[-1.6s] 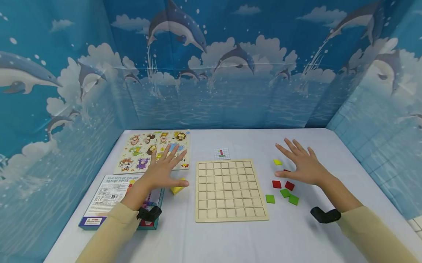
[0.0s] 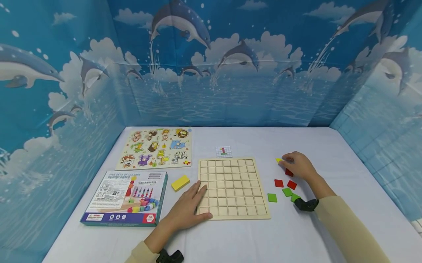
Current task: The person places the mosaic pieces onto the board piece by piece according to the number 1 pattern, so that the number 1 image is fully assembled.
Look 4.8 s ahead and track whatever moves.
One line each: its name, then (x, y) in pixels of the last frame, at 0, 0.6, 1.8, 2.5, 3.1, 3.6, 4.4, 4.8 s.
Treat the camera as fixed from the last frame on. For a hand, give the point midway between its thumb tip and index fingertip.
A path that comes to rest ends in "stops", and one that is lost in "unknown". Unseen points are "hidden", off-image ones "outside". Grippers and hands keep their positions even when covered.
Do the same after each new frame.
yellow triangular mosaic tile: (279, 160) (280, 159) (266, 159) (250, 160) (238, 164) (228, 168) (220, 169) (220, 170)
right hand: (287, 161) (286, 162) (273, 158) (257, 160) (244, 164) (234, 168) (227, 168) (226, 168)

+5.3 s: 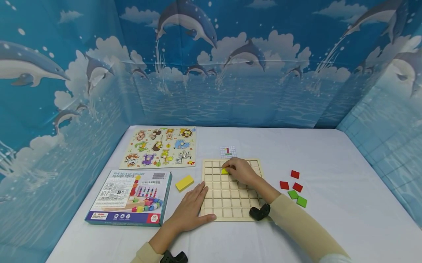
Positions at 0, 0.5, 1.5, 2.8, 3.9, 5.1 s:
right hand: (230, 169) (230, 169) (231, 169) (262, 170) (293, 169) (301, 173)

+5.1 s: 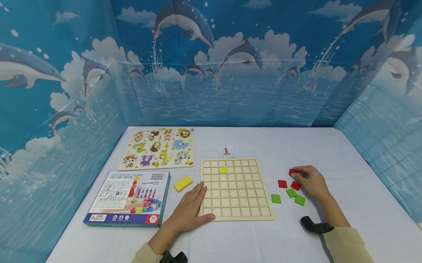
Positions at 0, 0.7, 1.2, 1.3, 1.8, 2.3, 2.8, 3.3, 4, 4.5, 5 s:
red square mosaic tile: (293, 172) (292, 174) (285, 173) (283, 173) (274, 170) (265, 169) (257, 169) (250, 169) (236, 170) (232, 169) (231, 170)
right hand: (299, 171) (301, 170) (294, 170) (292, 170) (283, 166) (273, 166) (264, 166) (257, 166) (243, 167) (238, 167) (238, 167)

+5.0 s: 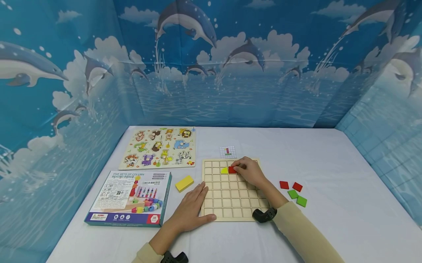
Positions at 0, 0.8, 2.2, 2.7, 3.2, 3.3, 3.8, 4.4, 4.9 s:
right hand: (239, 167) (239, 167) (264, 169) (277, 170) (292, 171) (294, 172) (306, 172) (304, 182) (301, 185)

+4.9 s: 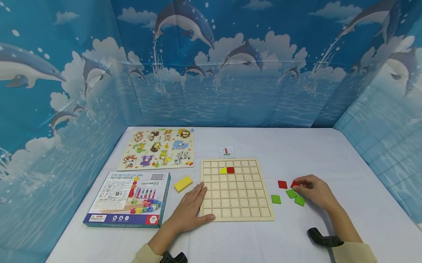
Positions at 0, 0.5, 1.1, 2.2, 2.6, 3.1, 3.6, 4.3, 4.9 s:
red square mosaic tile: (295, 185) (295, 185) (286, 179) (260, 174) (250, 175) (239, 176) (235, 178) (232, 177) (232, 177)
right hand: (300, 185) (302, 181) (293, 173) (265, 169) (255, 170) (244, 171) (240, 173) stops

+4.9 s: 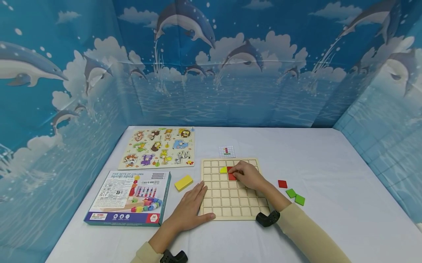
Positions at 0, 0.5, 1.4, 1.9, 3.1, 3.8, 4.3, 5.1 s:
red square mosaic tile: (282, 184) (282, 184) hidden hidden (282, 183) (282, 182) (276, 180) (265, 178)
right hand: (237, 174) (238, 175) (257, 174) (272, 174) (287, 184) (287, 183) (284, 177) (273, 174)

